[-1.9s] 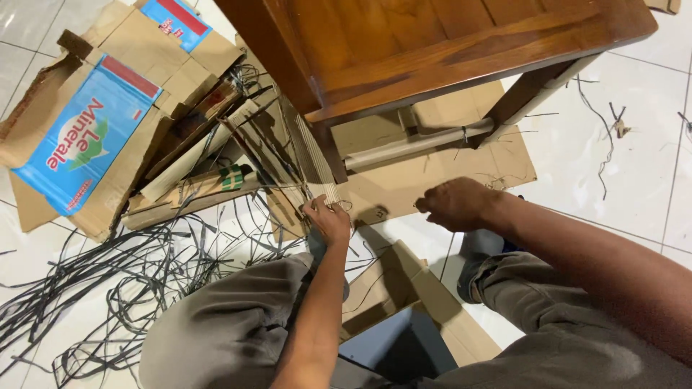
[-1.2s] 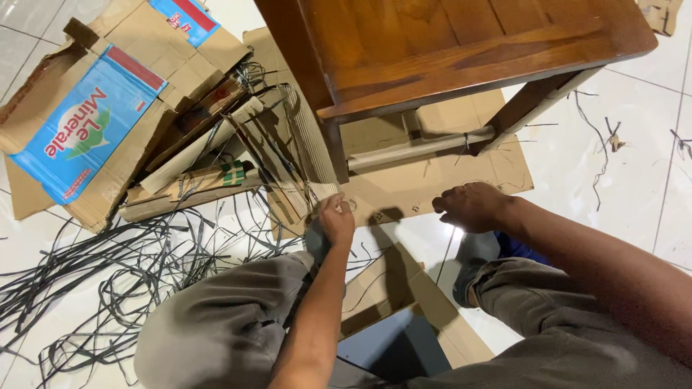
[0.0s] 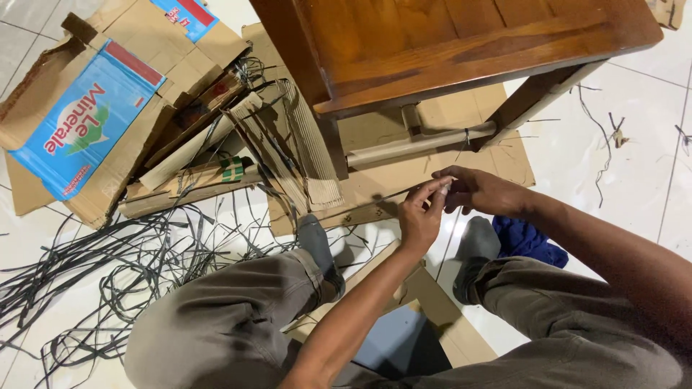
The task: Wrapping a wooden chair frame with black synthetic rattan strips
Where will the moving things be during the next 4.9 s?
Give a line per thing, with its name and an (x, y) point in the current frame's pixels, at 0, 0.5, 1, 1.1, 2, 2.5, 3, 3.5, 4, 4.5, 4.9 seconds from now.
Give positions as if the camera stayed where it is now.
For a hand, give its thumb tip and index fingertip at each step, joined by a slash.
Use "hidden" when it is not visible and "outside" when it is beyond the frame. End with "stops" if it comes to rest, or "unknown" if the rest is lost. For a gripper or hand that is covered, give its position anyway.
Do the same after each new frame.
black rattan strip: (395, 194) (442, 187) (455, 181) (473, 184) (500, 206) (585, 238) (593, 268) (607, 248) stops
black rattan strip: hidden hidden hidden hidden hidden hidden hidden hidden hidden (306, 230) (383, 207)
left hand: (446, 189)/(451, 178) (413, 189)/(415, 189) (376, 181)/(377, 183) (383, 185)/(385, 187) (476, 214)/(467, 216) (445, 221)/(439, 225) (413, 232)/(414, 234) (346, 209)/(351, 203) (327, 235)/(327, 224) (332, 216)/(330, 218) (384, 181)/(382, 180)
right hand: (453, 198)/(439, 181) (474, 185)/(479, 190) (551, 190)/(551, 194) (571, 192)/(574, 198) (532, 210)/(531, 219) (683, 254)/outside (611, 283)/(626, 285) (495, 200)/(495, 189) (451, 212)/(453, 201) (448, 227)/(448, 217) (428, 213)/(432, 210)

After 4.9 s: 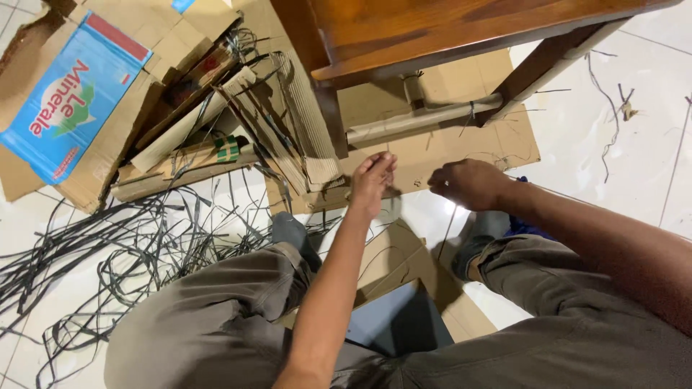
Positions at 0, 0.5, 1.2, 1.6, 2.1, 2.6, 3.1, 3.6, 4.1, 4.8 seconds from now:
black rattan strip: (387, 184) (442, 170) (451, 156) (453, 174) (433, 148) (429, 145) (425, 144) (432, 138) (433, 127) (445, 122)
left hand: (389, 156)/(387, 156) (434, 156)/(432, 156) (449, 150)/(447, 152) (432, 136)/(427, 128) (428, 128)/(420, 126) (429, 120)/(421, 119) (414, 128)/(409, 130) (410, 136)/(410, 135) (423, 121)/(422, 125) (427, 124)/(423, 123)
right hand: (434, 189)/(438, 187) (446, 174)/(445, 182) (461, 167)/(460, 178) (457, 182)/(454, 189) (433, 147)/(429, 146) (431, 136)/(429, 141) (434, 136)/(427, 142) (450, 130)/(450, 136) (440, 106)/(445, 115) (443, 119)/(457, 129)

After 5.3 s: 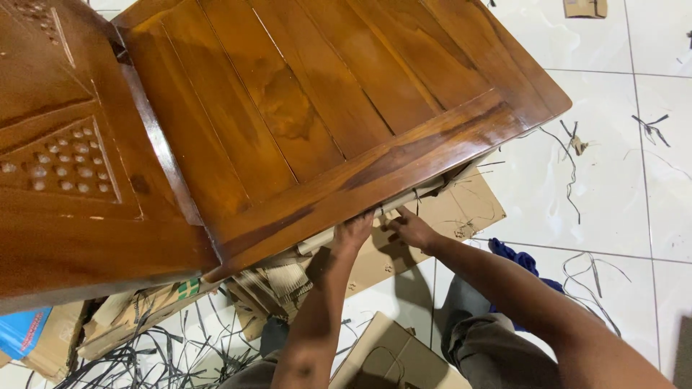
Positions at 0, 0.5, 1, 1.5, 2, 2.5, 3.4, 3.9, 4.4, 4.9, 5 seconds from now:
left hand: (367, 206)/(367, 217) (366, 204)/(369, 206) (366, 204)/(366, 200) (363, 207)/(367, 199) (356, 209)/(370, 198) (366, 218)/(383, 210) (369, 212)/(377, 208) (368, 213)/(375, 208) (372, 202)/(375, 199) stops
right hand: (388, 222)/(391, 203) (386, 221)/(387, 232) (400, 224)/(402, 225) (379, 213)/(383, 213) (380, 213)/(379, 214) (391, 214)/(392, 215) (391, 230)/(381, 226) (387, 221)/(388, 220) (386, 207)/(393, 206) (388, 209)/(389, 212) (389, 210)/(387, 213)

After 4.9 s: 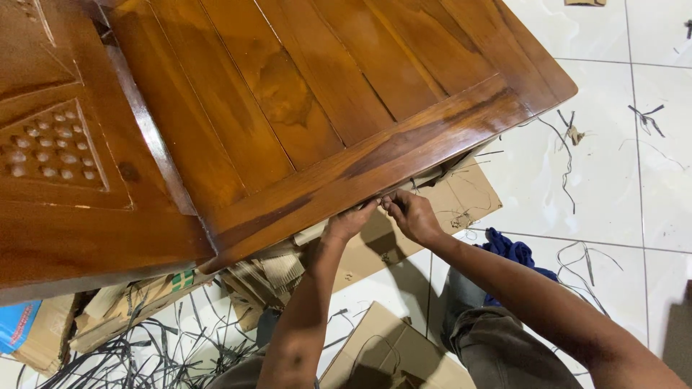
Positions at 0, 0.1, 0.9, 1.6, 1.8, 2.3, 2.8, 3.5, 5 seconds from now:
left hand: (369, 199)/(379, 190) (368, 200)/(376, 191) (366, 202)/(367, 190) (361, 199)/(363, 205) (363, 201)/(367, 198) (362, 201)/(371, 191) (364, 205)/(372, 199) (366, 209)/(371, 202) (364, 213)/(374, 204)

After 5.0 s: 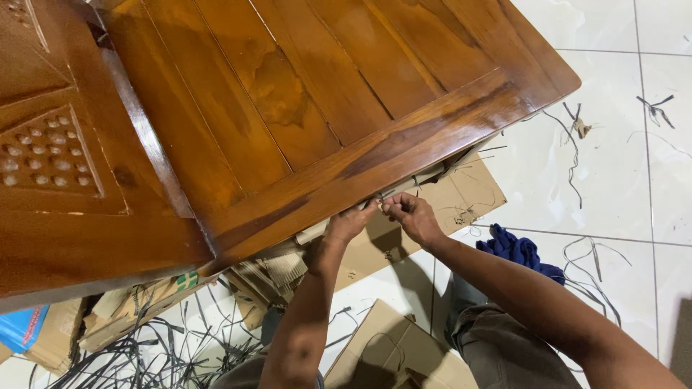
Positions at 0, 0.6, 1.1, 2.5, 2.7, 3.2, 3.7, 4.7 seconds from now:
black rattan strip: hidden hidden hidden hidden hidden (278, 303) (275, 304) (317, 286)
left hand: (363, 211)/(374, 202) (364, 206)/(367, 202) (368, 202)/(367, 201) (308, 291)/(311, 280) (312, 299)/(307, 294) (311, 310)/(307, 306) (306, 308)/(303, 300) (323, 300)/(321, 290)
right hand: (384, 207)/(383, 209) (390, 222)/(390, 222) (386, 231)/(389, 229) (416, 292)/(414, 281) (403, 287)/(402, 277) (385, 287)/(386, 281) stops

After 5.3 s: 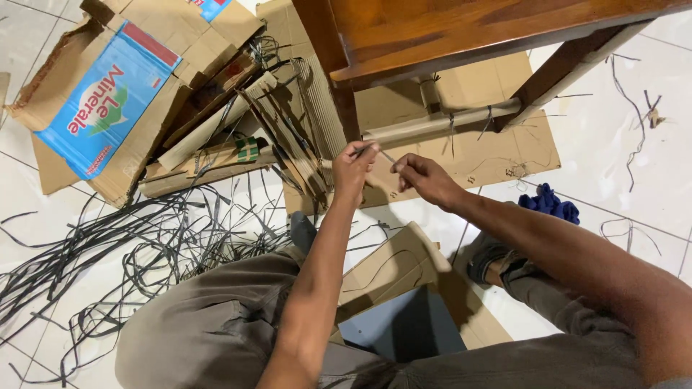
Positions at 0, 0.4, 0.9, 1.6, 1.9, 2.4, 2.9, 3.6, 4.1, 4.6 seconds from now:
black rattan strip: (384, 156) (399, 157) (434, 171) (413, 157) (412, 159) (419, 151) (417, 141) (418, 139) (411, 147) (409, 142)
left hand: (377, 148)/(374, 146) (380, 144)/(378, 145) (411, 146)/(419, 132) (402, 152)/(399, 148) (381, 128)/(394, 123) (415, 136)/(412, 127) (412, 149)/(411, 147) (390, 153)/(396, 145) (394, 141)/(402, 144) (407, 139)/(404, 134)
right hand: (398, 168)/(395, 173) (414, 166)/(415, 175) (443, 184)/(441, 191) (420, 148)/(415, 144) (416, 151)/(413, 148) (420, 151)/(418, 160) (423, 142)/(417, 140) (426, 129)/(426, 132) (416, 118)/(416, 114) (421, 111)/(420, 108)

